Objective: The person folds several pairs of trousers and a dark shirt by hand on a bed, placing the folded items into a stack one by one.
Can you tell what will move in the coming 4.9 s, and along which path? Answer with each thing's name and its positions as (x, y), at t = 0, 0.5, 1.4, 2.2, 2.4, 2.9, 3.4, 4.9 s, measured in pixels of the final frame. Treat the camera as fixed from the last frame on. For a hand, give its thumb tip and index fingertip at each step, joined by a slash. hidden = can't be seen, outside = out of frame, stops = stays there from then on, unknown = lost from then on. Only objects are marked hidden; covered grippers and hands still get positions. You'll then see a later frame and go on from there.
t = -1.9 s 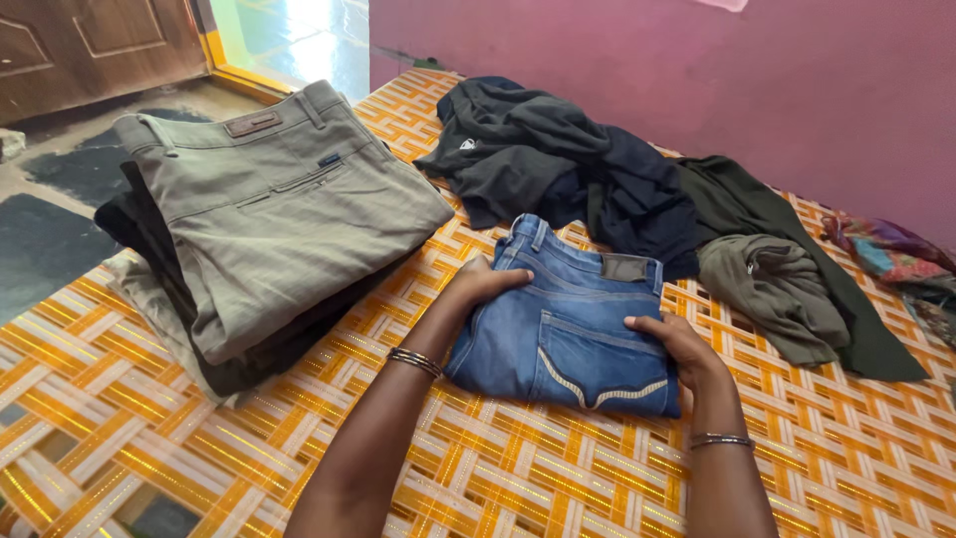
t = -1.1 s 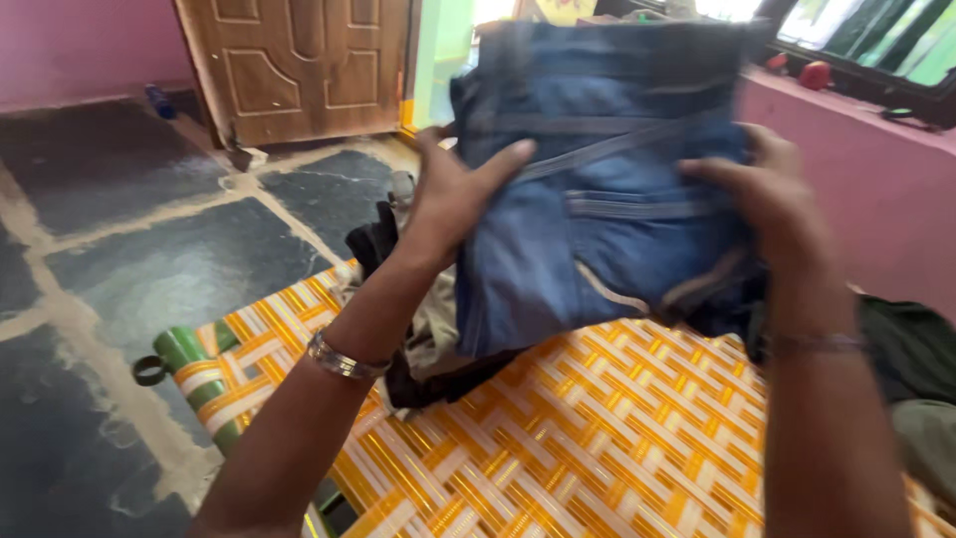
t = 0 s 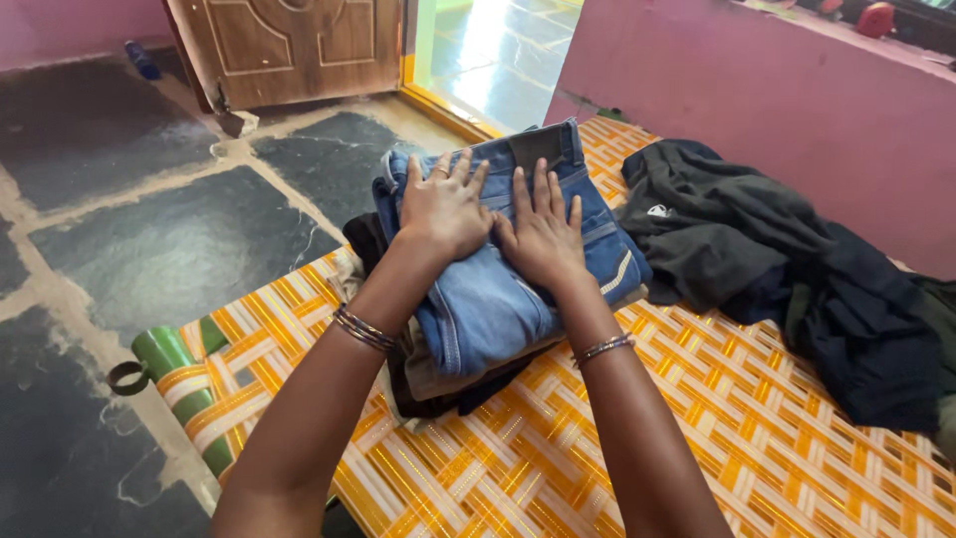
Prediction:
folded blue jeans: (505, 262) (519, 241) stops
left hand: (487, 213)/(481, 162) (495, 245)/(488, 200) (910, 502)/(915, 482) (906, 514)/(901, 472) outside outside outside outside
right hand: (495, 220)/(519, 171) (596, 382)/(604, 324) outside outside outside outside outside outside

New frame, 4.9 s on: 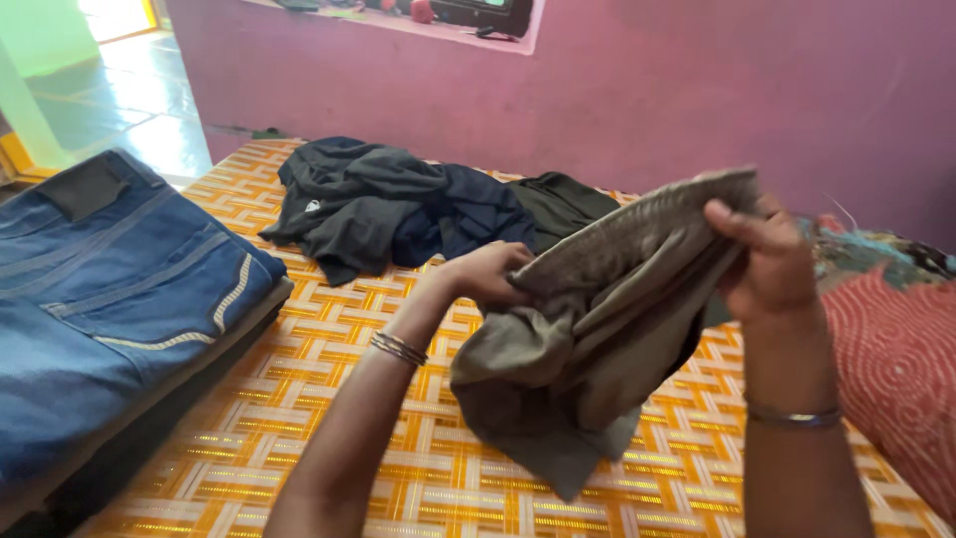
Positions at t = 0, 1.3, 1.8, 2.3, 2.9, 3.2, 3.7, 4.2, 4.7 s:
olive-grey shorts: (586, 321) (626, 242) (618, 302) (815, 160) (521, 404) (529, 401) (527, 388) stops
left hand: (538, 309)/(546, 282) (511, 51)/(466, 14) (520, 154)/(509, 121) (496, 53)/(485, 51) (468, 334)/(464, 295) (468, 333)/(463, 313) (469, 292)/(466, 274) (497, 284)/(502, 262) (495, 305)/(486, 279)
right hand: (716, 205)/(704, 191) (931, 91)/(937, 77) (850, 166)/(854, 156) (889, 145)/(904, 88) (555, 352)/(574, 310) (595, 325)/(601, 310) (619, 313)/(626, 297) (622, 291)/(629, 291) (645, 302)/(652, 295)

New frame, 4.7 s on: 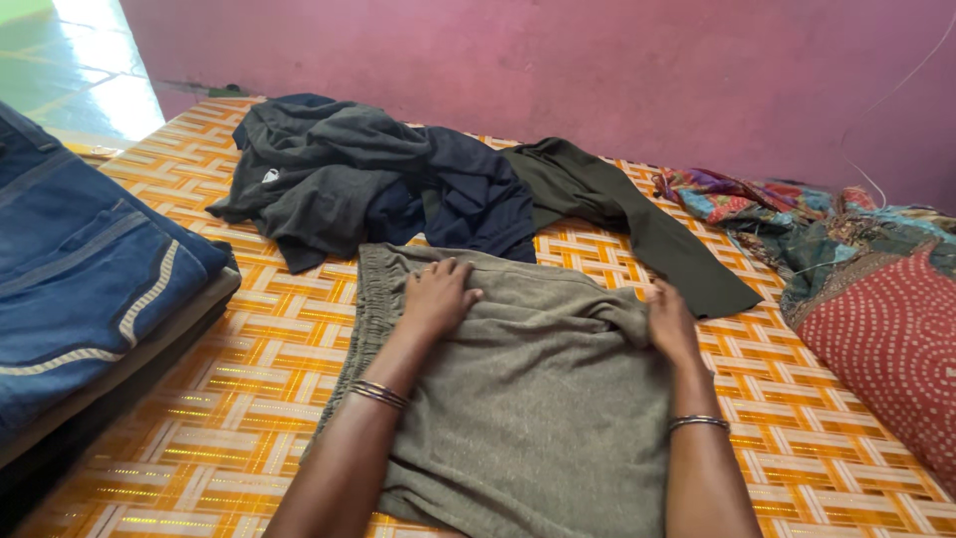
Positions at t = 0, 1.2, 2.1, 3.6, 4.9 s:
olive-grey shorts: (523, 386) (512, 445) (507, 399) (505, 396) (508, 390)
left hand: (481, 295)/(471, 263) outside/(320, 525) (510, 267)/(499, 260) (426, 255)/(406, 245) (416, 279)/(400, 263)
right hand: (652, 287)/(658, 278) outside (645, 287)/(654, 282) (646, 321)/(651, 323) (608, 311)/(646, 262)

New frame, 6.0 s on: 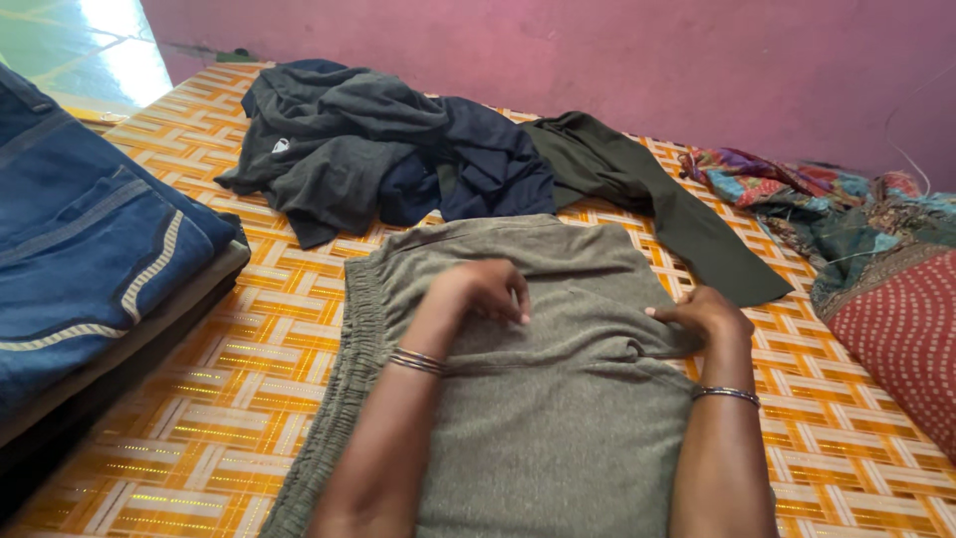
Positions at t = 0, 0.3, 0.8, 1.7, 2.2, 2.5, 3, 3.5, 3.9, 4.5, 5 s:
olive-grey shorts: (515, 374) (511, 376) (518, 379) (508, 368) (535, 490) outside (526, 501) (541, 412) (529, 414) (535, 412) (527, 399)
left hand: (525, 322)/(523, 314) (580, 384)/(580, 359) (491, 256)/(490, 223) (395, 249)/(409, 234) (321, 431)/(329, 417) outside/(302, 535) (385, 394)/(387, 360) (438, 364)/(433, 329) (457, 495)/(455, 472) (527, 477)/(520, 438) (557, 507)/(563, 445)
right hand: (653, 316)/(684, 313) (664, 314)/(688, 314) (602, 289)/(611, 274) (593, 265)/(582, 227) (766, 524)/(762, 471) outside (686, 447)/(697, 409) (656, 400)/(661, 362) (682, 514)/(676, 483) (732, 462)/(721, 452) (713, 393)/(709, 376)

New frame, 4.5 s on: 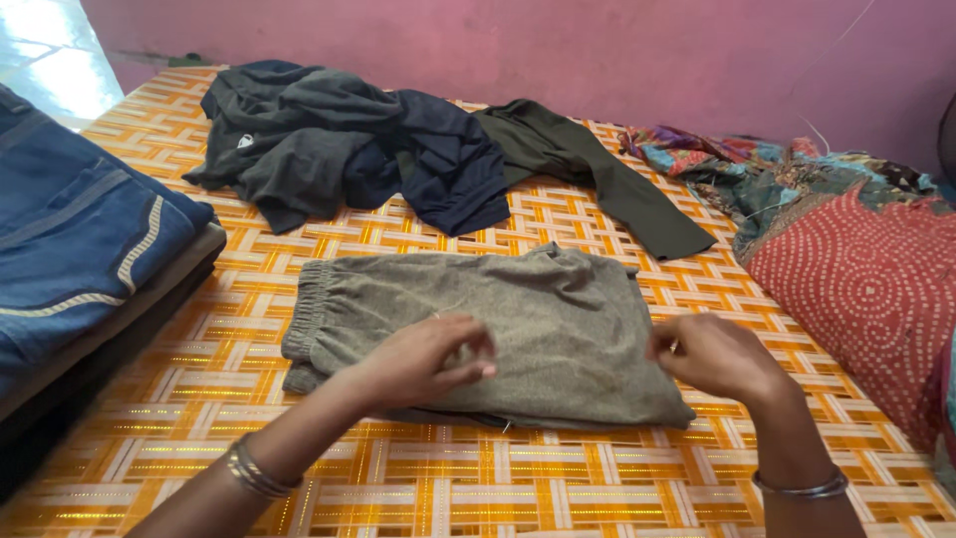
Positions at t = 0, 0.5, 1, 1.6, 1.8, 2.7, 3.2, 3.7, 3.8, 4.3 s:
left hand: (486, 384)/(480, 359) (515, 411)/(519, 368) (501, 323)/(498, 288) (528, 343)/(514, 290) (529, 347)/(513, 290) (446, 277)/(418, 226) (449, 297)/(425, 250) (543, 415)/(542, 384) (546, 432)/(546, 408) (568, 414)/(576, 356)
right hand: (657, 367)/(649, 361) (646, 321)/(643, 309) (501, 315)/(519, 276) (601, 276)/(607, 269) (609, 286)/(635, 259) (529, 303)/(531, 275) (555, 290)/(575, 261) (570, 290)/(591, 254) (582, 288)/(601, 251) (608, 307)/(644, 316)

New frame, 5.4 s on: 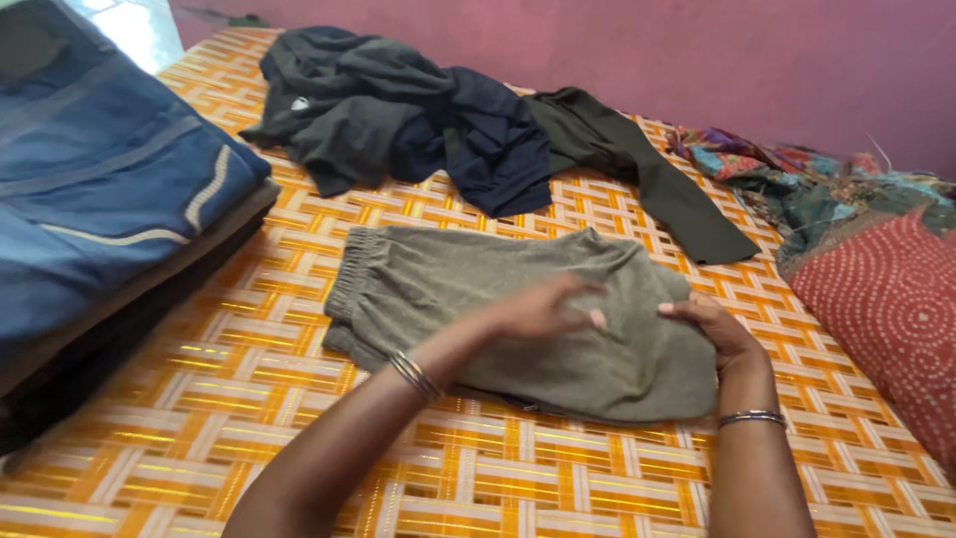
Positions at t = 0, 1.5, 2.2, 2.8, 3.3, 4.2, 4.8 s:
olive-grey shorts: (523, 326) (420, 303) (436, 304) (484, 298) (493, 300) (499, 329) (585, 194)
left hand: (595, 323)/(602, 294) (462, 331)/(448, 315) (444, 380)/(478, 335) (474, 333)/(482, 298) (455, 291)/(454, 277) (451, 277)/(441, 239) (497, 207)/(513, 178)
right hand: (662, 308)/(651, 301) (438, 283)/(429, 251) (495, 270)/(515, 242) (477, 264)/(487, 222) (491, 259)/(525, 221) (535, 282)/(536, 268) (635, 201)/(627, 183)

